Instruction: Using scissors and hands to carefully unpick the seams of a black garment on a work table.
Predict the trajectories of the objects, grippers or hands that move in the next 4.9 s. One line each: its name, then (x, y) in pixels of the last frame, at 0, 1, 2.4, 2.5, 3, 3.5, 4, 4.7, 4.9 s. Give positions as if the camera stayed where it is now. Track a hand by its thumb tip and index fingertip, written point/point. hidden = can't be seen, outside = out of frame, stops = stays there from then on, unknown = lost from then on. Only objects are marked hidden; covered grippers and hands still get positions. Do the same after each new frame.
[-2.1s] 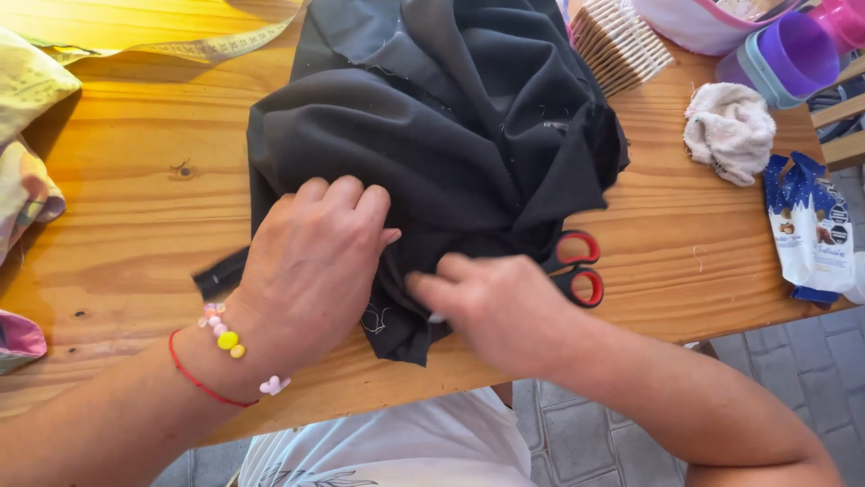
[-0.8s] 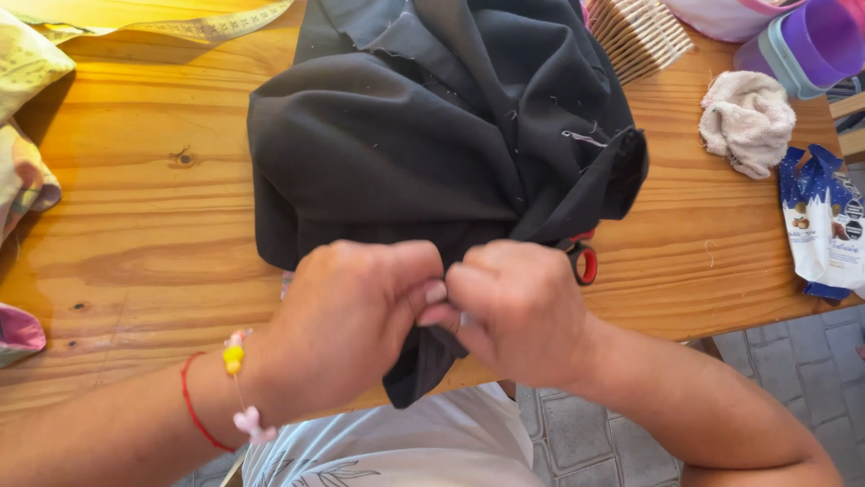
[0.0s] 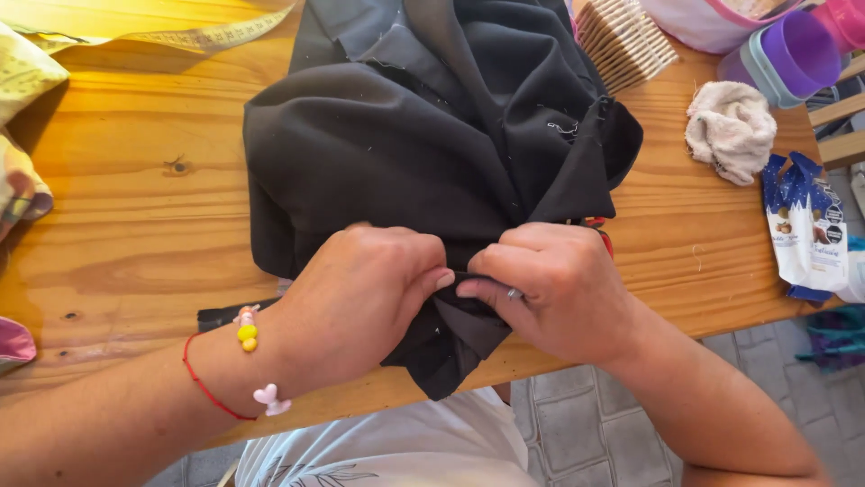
black garment: (432, 169) (428, 168) (428, 178) (427, 178) (430, 168) (429, 173) (438, 152) (440, 158) (441, 160)
red and black scissors: (595, 234) (613, 227) (634, 242) (633, 239) (496, 256) (583, 255) hidden hidden hidden
narrow black fabric strip: (230, 317) hidden hidden hidden hidden hidden (300, 354) (271, 192) (262, 140)
left hand: (449, 271)/(416, 293) (416, 260)/(420, 271) (422, 276)/(420, 291) (421, 276)/(420, 291) (428, 282)/(437, 284) (432, 291)/(387, 309) (350, 258)/(325, 277) outside outside
right hand: (458, 281)/(493, 283) (506, 229)/(470, 177) (461, 276)/(497, 284) (489, 265)/(491, 290) (448, 283)/(434, 224) (454, 285)/(494, 298) (544, 242)/(540, 258) (522, 225)/(512, 226) (516, 225)/(517, 232)

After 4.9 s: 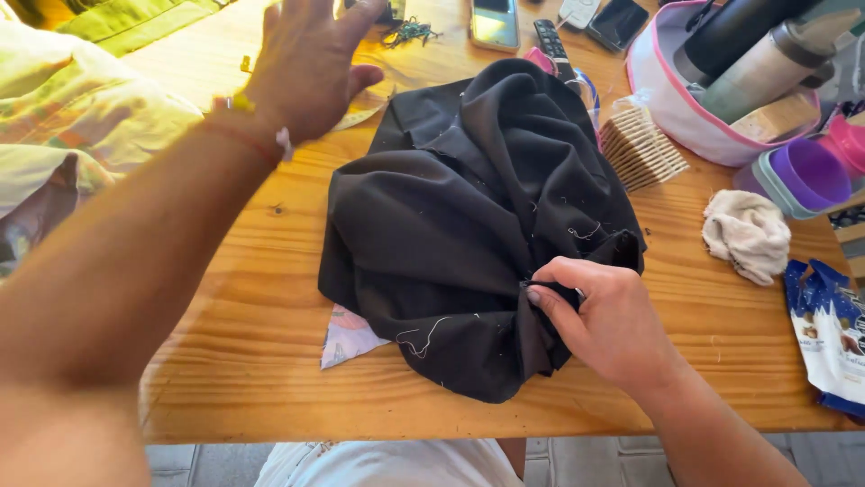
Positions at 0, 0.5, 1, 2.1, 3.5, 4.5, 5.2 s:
black garment: (476, 230) (515, 216) (480, 215) (468, 280) (478, 256) (464, 245) (450, 248)
red and black scissors: hidden (704, 356) (727, 344) (697, 300) stops
narrow black fabric strip: (341, 199) (344, 108) (344, 108) (344, 108) (344, 108) (344, 108) hidden
left hand: (382, 71)/(382, 5) (461, 278)/(467, 276) (479, 257)/(489, 274) (482, 420)/(490, 412) (457, 330)/(440, 358) (556, 344)/(538, 362) (533, 341)/(523, 367)
right hand: (533, 288)/(534, 295) (761, 247)/(755, 248) (700, 308)/(698, 301) (646, 417)/(631, 424) (646, 421)/(644, 419) (635, 372)/(619, 373) (580, 386)/(564, 376)

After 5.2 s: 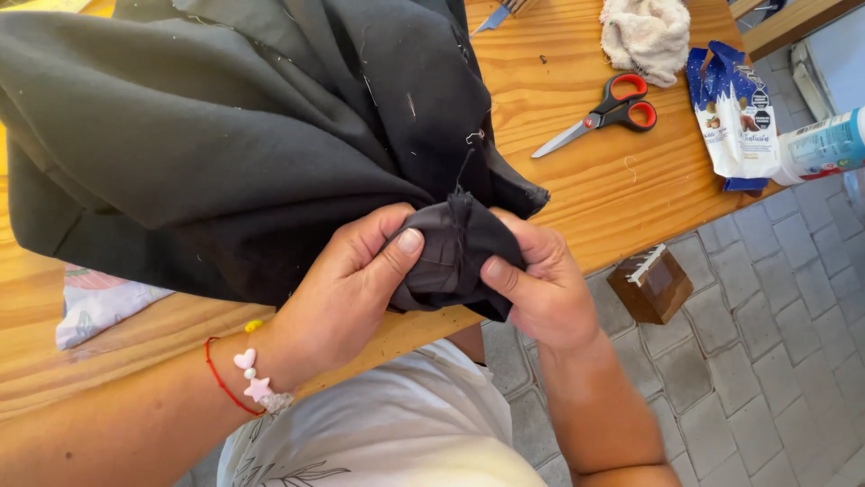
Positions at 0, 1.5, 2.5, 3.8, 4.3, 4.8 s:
black garment: (270, 149) (267, 155) (294, 144) (291, 160) stops
red and black scissors: (599, 119) (599, 119) (611, 109) (628, 218) (629, 225) (630, 239)
left hand: (422, 232)/(422, 265) (435, 261)/(403, 291) (431, 259)/(401, 285) (438, 263)/(393, 285) stops
right hand: (488, 264)/(471, 258) (467, 235)/(479, 250) (564, 142)/(545, 133) (480, 249)/(485, 233) (476, 251)/(503, 259) (521, 270)/(505, 266)

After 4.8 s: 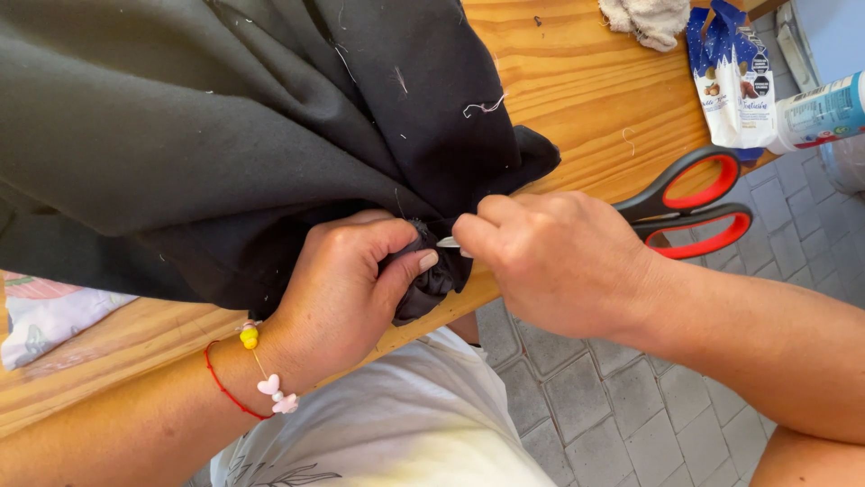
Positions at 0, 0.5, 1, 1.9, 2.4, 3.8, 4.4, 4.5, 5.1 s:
red and black scissors: (635, 219) (496, 231) (511, 213) (564, 175) (569, 189) (648, 212) stops
left hand: (432, 252)/(382, 280) (429, 255)/(404, 273) (425, 245)/(410, 275) (434, 257)/(416, 286) (443, 270)/(409, 298) (430, 250)/(394, 275) (430, 253)/(390, 274) (429, 253)/(385, 273) (428, 254)/(381, 273)
right hand: (518, 254)/(502, 251) (460, 249)/(483, 258) (461, 242)/(528, 230) (485, 209)/(514, 211) (442, 220)/(459, 216) (479, 239)/(500, 245) (480, 231)/(510, 242) (482, 231)/(516, 247) (504, 233)/(512, 252)

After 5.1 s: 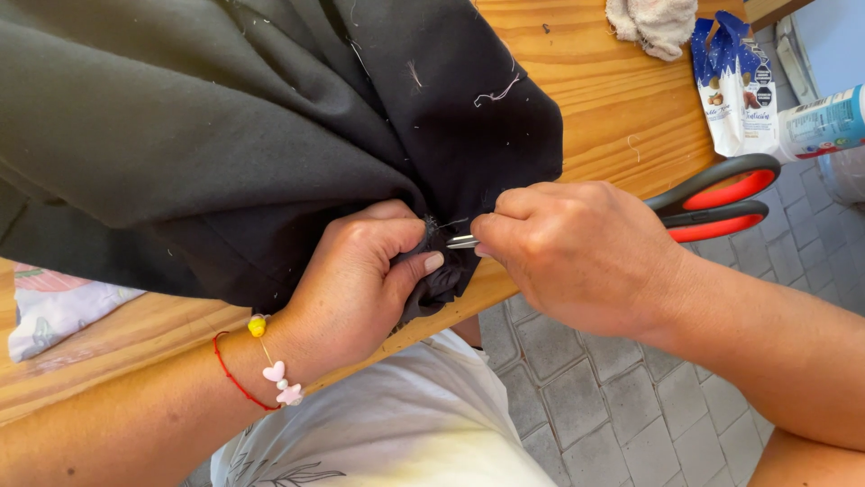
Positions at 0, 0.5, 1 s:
red and black scissors: (655, 212) (655, 229) (507, 225)
left hand: (436, 256)/(389, 273) (439, 254)/(389, 272) (443, 256)/(448, 278)
right hand: (511, 235)/(520, 254) (503, 227)/(516, 239) (463, 240)/(493, 253)

